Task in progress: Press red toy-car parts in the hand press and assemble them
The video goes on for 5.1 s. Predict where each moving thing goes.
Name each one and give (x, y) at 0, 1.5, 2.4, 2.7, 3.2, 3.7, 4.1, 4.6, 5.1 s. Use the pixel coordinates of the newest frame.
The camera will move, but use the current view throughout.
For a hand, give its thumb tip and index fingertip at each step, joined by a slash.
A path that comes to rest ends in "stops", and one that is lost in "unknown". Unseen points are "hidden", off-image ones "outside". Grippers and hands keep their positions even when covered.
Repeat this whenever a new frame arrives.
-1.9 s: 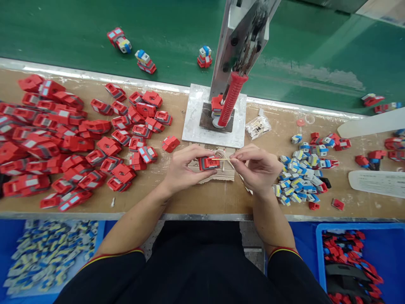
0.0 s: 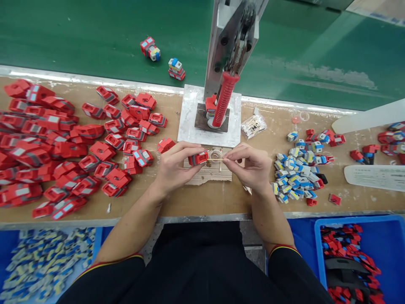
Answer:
red toy-car body: (198, 158) (196, 153) (193, 158) (195, 157) (199, 150) (177, 132) (183, 127) (189, 121) (195, 116)
blue, white and yellow toy part: hidden (228, 155) (206, 161) (205, 162) (206, 161) (187, 138) hidden hidden hidden
assembled red and blue toy car: (211, 106) (211, 106) (211, 106) (211, 106) (211, 106) (211, 106) (211, 106) (211, 106) (232, 107)
left hand: (204, 159)/(206, 153) (205, 163)/(197, 143) (196, 157)/(196, 147) (195, 158)/(196, 149) (204, 181)/(200, 149) (192, 142)/(185, 119) (193, 133)/(211, 123) (191, 132)/(211, 117) (196, 133)/(213, 110)
right hand: (226, 158)/(230, 163) (219, 169)/(223, 142) (197, 169)/(204, 153) (195, 170)/(202, 153) (199, 167)/(209, 147) (222, 154)/(224, 134) (220, 155)/(209, 129) unknown

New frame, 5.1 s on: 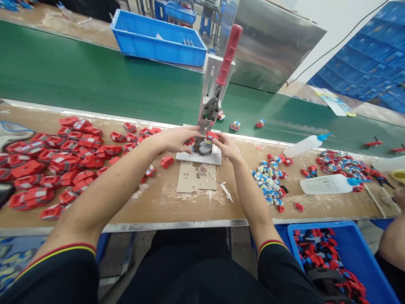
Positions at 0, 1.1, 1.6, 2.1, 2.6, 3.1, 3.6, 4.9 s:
red toy-car body: (189, 141) hidden (184, 148) (175, 148) (173, 148) (173, 147) (173, 147) (203, 135)
blue, white and yellow toy part: hidden hidden (190, 153) (181, 146) (178, 148) (178, 147) (178, 146) (203, 144)
assembled red and blue toy car: (212, 136) (243, 123) (234, 123) (224, 121) stops
right hand: (208, 139)/(208, 135) (236, 126)/(236, 119) (236, 126)/(234, 117) (199, 133)/(204, 131) (200, 129)/(207, 131) (201, 124)/(205, 131) (206, 117)/(212, 138) (205, 142)/(208, 131)

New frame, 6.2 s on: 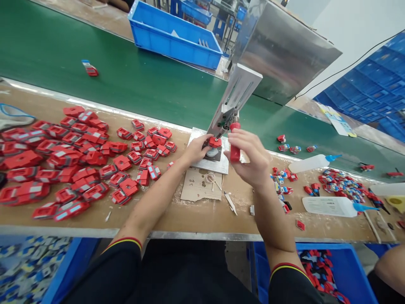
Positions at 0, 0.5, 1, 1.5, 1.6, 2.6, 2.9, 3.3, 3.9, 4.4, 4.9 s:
red-handled press lever: (235, 144) (227, 147) (228, 147) (229, 146) (229, 146) (221, 144) stops
wooden cotton swab: hidden hidden hidden hidden hidden hidden hidden hidden hidden (212, 177) (226, 176)
red toy-car body: (171, 165) (171, 165) (171, 165) (171, 165) (171, 165) (171, 165) (171, 165) (171, 165) (176, 166) (190, 162) (205, 176)
left hand: (209, 147)/(213, 137) (213, 149)/(214, 139) (211, 149)/(214, 139) (211, 150)/(214, 139) (211, 150)/(214, 139) (212, 150)/(214, 139) (211, 150)/(214, 140) (208, 149)/(209, 135) (177, 168)/(180, 164) (185, 155)/(188, 151) (206, 185)/(204, 168)
right hand: (227, 151)/(223, 143) (222, 152)/(235, 150) (223, 153)/(236, 151) (225, 152)/(236, 151) (225, 153)/(236, 151) (210, 152)/(224, 156) (247, 154)/(249, 158) (250, 164)/(248, 166) (211, 184)/(209, 183) (214, 176)/(213, 178) (233, 174)/(235, 177)

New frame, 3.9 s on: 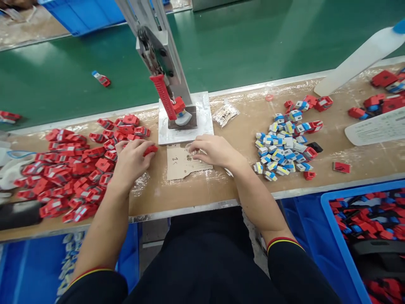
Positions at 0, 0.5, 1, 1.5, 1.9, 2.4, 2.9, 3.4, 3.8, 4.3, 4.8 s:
wooden cotton swab: hidden (199, 148) (208, 146) (195, 154) (192, 154) (199, 149) (202, 150) (194, 154) (195, 154) (208, 147) (207, 153)
red toy-car body: (150, 149) (149, 140) (165, 150) (169, 155) (168, 155) (167, 154) (160, 147) (166, 152) (166, 151) (165, 150) (152, 146)
left hand: (154, 151)/(155, 146) (140, 135)/(148, 129) (177, 159)/(167, 141) (183, 161)/(175, 149) (182, 161)/(174, 148) (180, 158)/(175, 147) (174, 155)/(165, 140) (178, 158)/(172, 148) (178, 158)/(172, 148) (175, 156)/(170, 147) (163, 147)/(151, 137)
right hand: (193, 155)/(191, 154) (193, 145)/(194, 148) (189, 136)/(204, 137) (178, 145)/(190, 146) (176, 147)/(187, 148) (185, 142)/(193, 143) (191, 146)/(192, 150) (179, 148)/(185, 148) (179, 147)/(187, 149) (189, 144)/(194, 146) (279, 102)/(276, 104)

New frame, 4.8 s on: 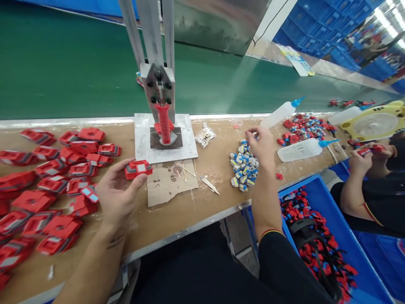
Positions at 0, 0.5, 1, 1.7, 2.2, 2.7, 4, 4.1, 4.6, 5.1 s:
blue, white and yellow toy part: (160, 135) (160, 135) (160, 135) (160, 135) (160, 135) (160, 135) hidden hidden hidden (170, 135)
red-handled press lever: (165, 124) (165, 124) (165, 124) (165, 124) (165, 124) (165, 124) (165, 124) (162, 124) outside outside
red toy-car body: (138, 170) (144, 170) (150, 174) (155, 179) (145, 178) (150, 184) (153, 149) (156, 150) (156, 148) (159, 148)
blue, white and yellow toy part: (255, 135) (223, 133) (175, 164) (167, 179) (155, 180) (151, 199) (151, 160) (155, 159) stops
left hand: (149, 169)/(132, 159) (152, 176)/(139, 161) (152, 185)/(148, 160) (155, 188)/(159, 165) (151, 191)/(157, 163) (158, 212)/(147, 174) (156, 172)/(155, 149) (163, 169)/(163, 152) (163, 166)/(164, 149) (164, 168)/(163, 149)
right hand: (244, 132)/(242, 133) (221, 135)/(219, 123) (174, 174)/(172, 156) (171, 185)/(152, 170) (163, 189)/(144, 179) (156, 209)/(149, 173) (166, 167)/(160, 147) (165, 164)/(157, 148) unknown

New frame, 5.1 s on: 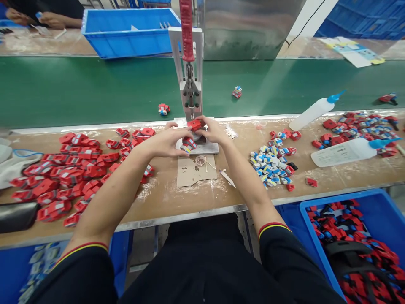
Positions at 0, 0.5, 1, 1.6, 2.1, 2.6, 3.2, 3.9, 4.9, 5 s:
red toy-car body: (196, 124) (239, 134) (246, 148) (227, 154) (233, 162) (237, 127) (230, 109) (216, 105) stops
blue, white and yellow toy part: (197, 133) (235, 144) (243, 158) (226, 164) (227, 172) hidden hidden hidden (221, 102) (221, 102)
red-handled press lever: (187, 29) (187, 29) (187, 29) (187, 29) (187, 29) (187, 29) (187, 29) (187, 29) (191, 120) (191, 121)
red toy-car body: (189, 142) (183, 147) (182, 150) (183, 151) (183, 151) (180, 142) (172, 137) (183, 126) (194, 124) (194, 125)
blue, white and yellow toy part: (185, 149) (179, 155) (178, 159) (178, 160) (178, 160) (178, 150) (172, 145) (183, 134) (196, 134) (196, 134)
left hand: (190, 157)/(192, 143) (183, 160)/(186, 142) (182, 162)/(186, 145) (184, 165)/(187, 146) (184, 164)/(186, 146) (184, 155)/(180, 137) (177, 147)/(170, 135) (188, 133)/(180, 124) (197, 131)/(191, 122) (197, 131)/(192, 122)
right hand: (197, 133)/(194, 122) (235, 142)/(224, 128) (251, 165)/(228, 144) (213, 170)/(219, 148) (216, 170)/(229, 163) (228, 134)/(234, 130) (232, 104)/(232, 111) (216, 58)/(214, 41) (193, 129)/(190, 108) (199, 129)/(195, 109)

